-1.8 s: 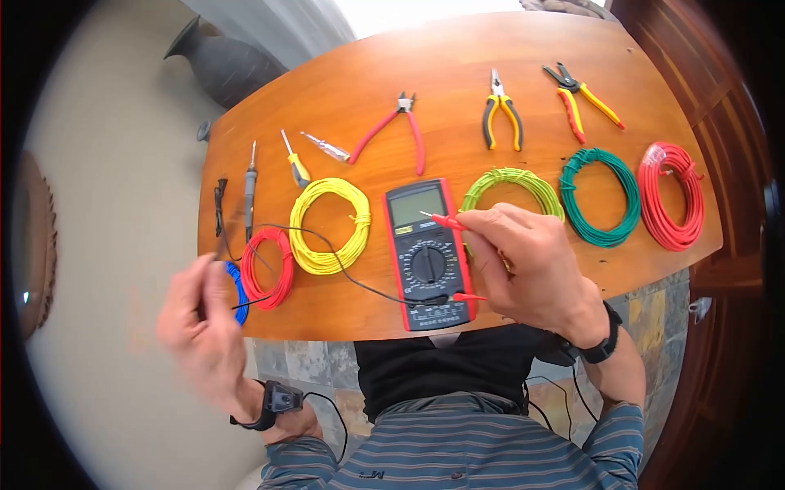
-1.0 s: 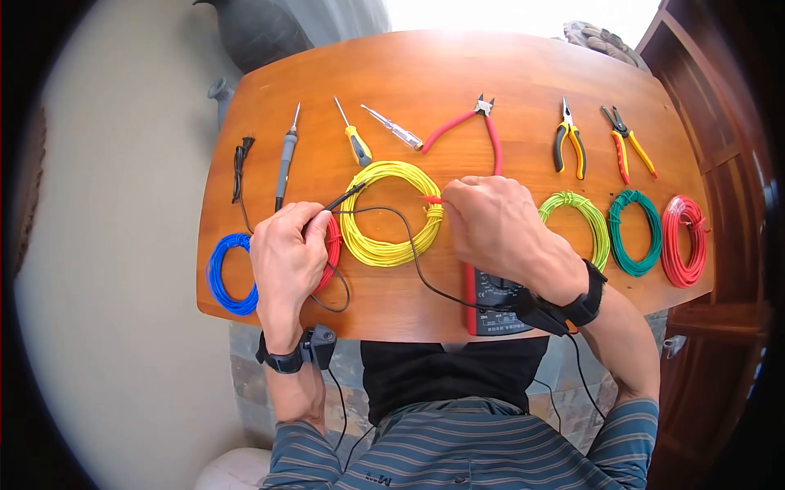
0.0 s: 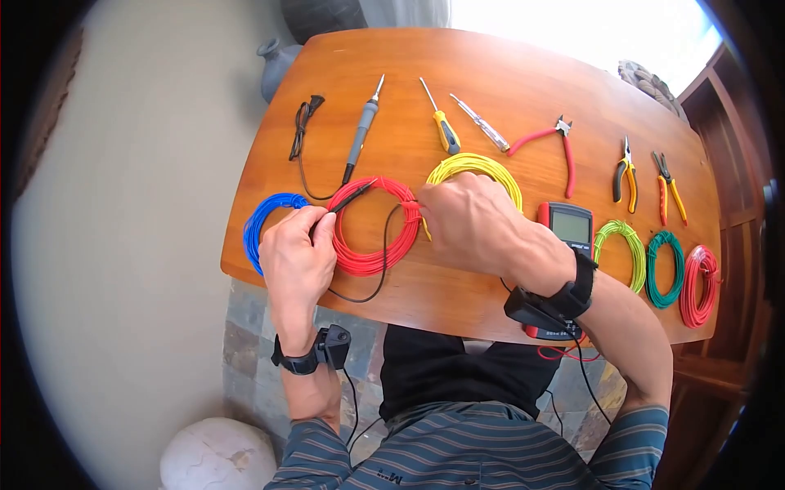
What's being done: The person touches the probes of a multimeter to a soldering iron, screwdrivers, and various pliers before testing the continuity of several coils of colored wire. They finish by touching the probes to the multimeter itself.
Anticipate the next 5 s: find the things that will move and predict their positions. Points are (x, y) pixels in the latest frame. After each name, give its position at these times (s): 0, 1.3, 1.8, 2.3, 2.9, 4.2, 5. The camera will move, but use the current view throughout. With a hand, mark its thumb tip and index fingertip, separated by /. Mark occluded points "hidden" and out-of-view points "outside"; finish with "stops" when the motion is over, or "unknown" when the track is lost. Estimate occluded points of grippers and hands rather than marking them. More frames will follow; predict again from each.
black multimeter probe: (342, 203) (341, 211) (341, 211) (341, 212) (345, 220) (340, 238) (261, 235)
red multimeter probe: (417, 202) (438, 227) (438, 228) (439, 228) (438, 226) (374, 216) (303, 207)
left hand: (329, 215)/(325, 215) (332, 221)/(328, 223) (332, 222)/(327, 224) (331, 223)/(328, 223) (344, 233)/(330, 240) (329, 257)/(322, 253) (254, 249)/(252, 243)
right hand: (435, 217)/(445, 223) (459, 243)/(469, 240) (460, 243)/(467, 239) (460, 244)/(468, 241) (462, 250)/(467, 241) (404, 230)/(403, 226) (317, 208)/(334, 217)

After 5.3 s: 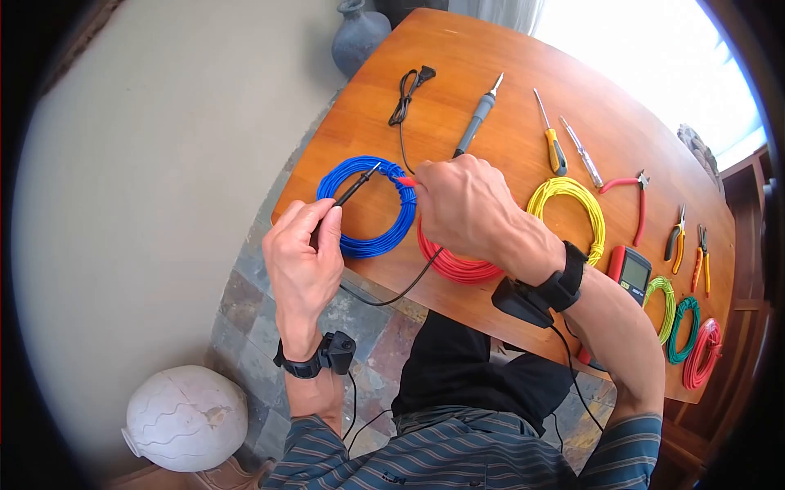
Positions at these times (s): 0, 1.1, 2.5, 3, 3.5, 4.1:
black multimeter probe: (346, 196) (352, 198) (374, 208) (431, 283) (538, 292) (602, 274)
red multimeter probe: (408, 183) (409, 182) (432, 158) (529, 256) (720, 325) (700, 354)
left hand: (337, 210)/(332, 204) (341, 213)/(337, 205) (360, 222)/(360, 215) (409, 302)/(412, 281) (513, 307)/(520, 296) (591, 281)/(599, 270)
right hand: (424, 190)/(439, 202) (432, 207)/(437, 203) (445, 194)/(461, 174) (542, 282)/(544, 292) (719, 339)/(699, 357) (704, 359)/(688, 367)

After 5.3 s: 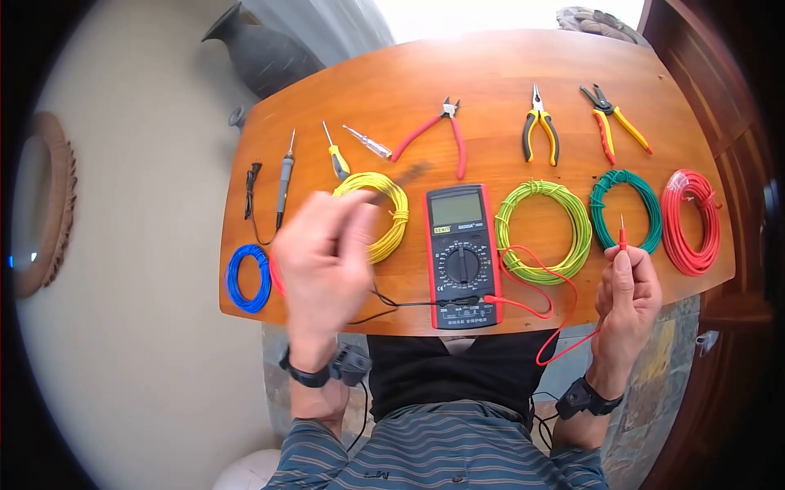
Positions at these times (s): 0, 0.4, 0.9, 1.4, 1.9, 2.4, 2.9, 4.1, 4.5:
black multimeter probe: (383, 192) (89, 314) (103, 449) (91, 439) hidden hidden (157, 263) (272, 154) (272, 152)
red multimeter probe: (623, 241) (647, 221) (741, 254) (750, 273) (759, 294) hidden hidden (328, 125) (339, 118)
left hand: (364, 212)/(363, 200) (111, 333)/(132, 330) (112, 440)/(122, 437) unknown
right hand: (623, 253)/(610, 257) (645, 233)/(626, 216) (738, 272)/(730, 234) unknown

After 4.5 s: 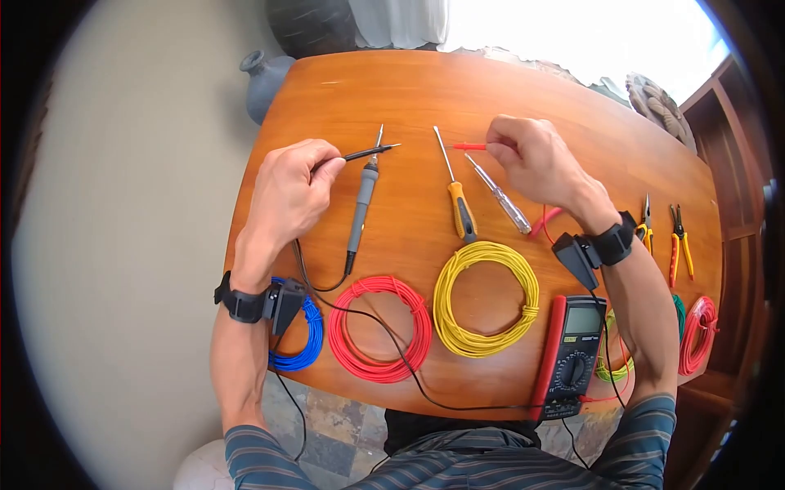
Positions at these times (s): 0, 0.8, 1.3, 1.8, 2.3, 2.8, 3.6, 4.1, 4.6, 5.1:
black multimeter probe: (357, 156) (450, 170) (466, 160) (577, 190) (631, 207) (658, 212) (706, 269) (717, 326) stops
red multimeter probe: (473, 147) (602, 204) (624, 205) (634, 212) (658, 208) (694, 232) (733, 309) (715, 340) stops
left hand: (338, 161)/(334, 163) (431, 174)/(425, 172) (452, 169)/(444, 166) (565, 191)/(554, 188) (622, 205)/(612, 202) (654, 215)/(643, 209) (701, 267)/(694, 262) (714, 325)/(710, 319) stops
right hand: (497, 149)/(501, 148) (615, 213)/(619, 217) (638, 220)/(639, 223) (645, 223)/(645, 222) (666, 221)/(665, 223) (697, 241)/(695, 244) (732, 318)/(724, 321) (716, 346)/(710, 345) stops

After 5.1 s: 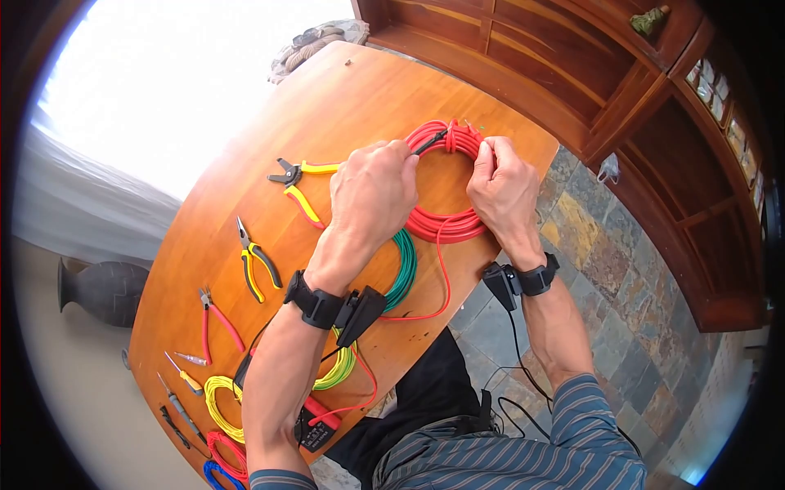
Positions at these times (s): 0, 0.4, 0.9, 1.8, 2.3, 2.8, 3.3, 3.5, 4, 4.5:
black multimeter probe: (424, 147) (420, 163) (384, 192) (293, 265) (308, 262) (304, 272) (296, 284) stops
red multimeter probe: (477, 136) (479, 137) (479, 137) (477, 138) (477, 136) (477, 137) (477, 135) (476, 134) (410, 176) (355, 243)
left hand: (412, 161)/(401, 167) (404, 175)/(394, 179) (366, 203)/(358, 208) (278, 277)/(273, 282) (292, 276)/(285, 283) (289, 293)/(284, 297) stops
right hand: (483, 143)/(482, 145) (482, 144)/(483, 146) (482, 144)/(484, 147) (480, 143)/(481, 145) (479, 144)/(481, 146) (479, 144)/(481, 145) (479, 144)/(482, 144) (479, 144)/(482, 145) (416, 192)/(417, 181) (366, 254)/(365, 246)

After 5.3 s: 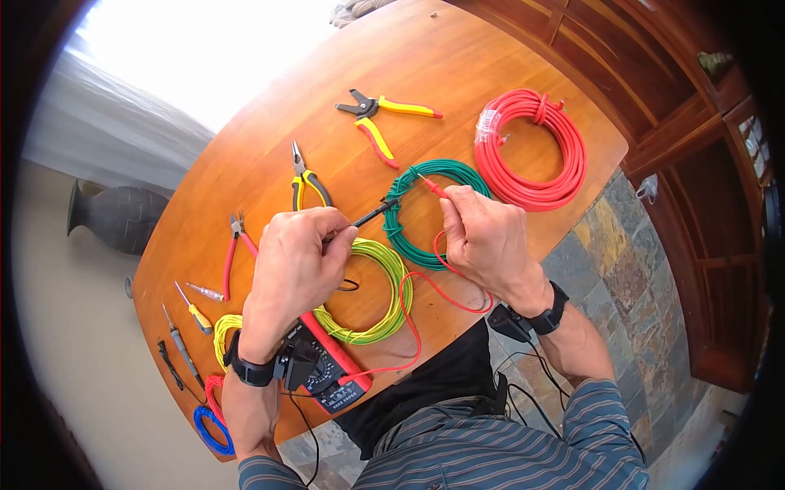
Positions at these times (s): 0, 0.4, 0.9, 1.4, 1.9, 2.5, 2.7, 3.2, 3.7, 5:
black multimeter probe: (365, 219) (362, 217) (332, 230) (314, 247) (227, 296) (207, 406) (264, 347) (194, 364) (291, 300) hidden
red multimeter probe: (437, 190) (437, 189) (434, 191) (429, 207) (436, 230) (434, 200) (451, 217) (353, 270) (333, 263) (317, 272)
left hand: (347, 232)/(341, 233) (342, 231)/(336, 232) (314, 245)/(306, 250) (297, 268)/(290, 272) (225, 324)/(225, 328) (201, 435)/(198, 425) (253, 373)/(247, 376) (197, 391)/(195, 387) (286, 317)/(281, 319) unknown
right hand: (446, 204)/(448, 200) (447, 205)/(450, 200) (444, 204)/(448, 201) (441, 220)/(445, 219) (442, 256)/(447, 254) (451, 222)/(451, 211) (461, 225)/(463, 218) (369, 277)/(368, 268) (343, 271)/(352, 268) (330, 281)/(337, 282)

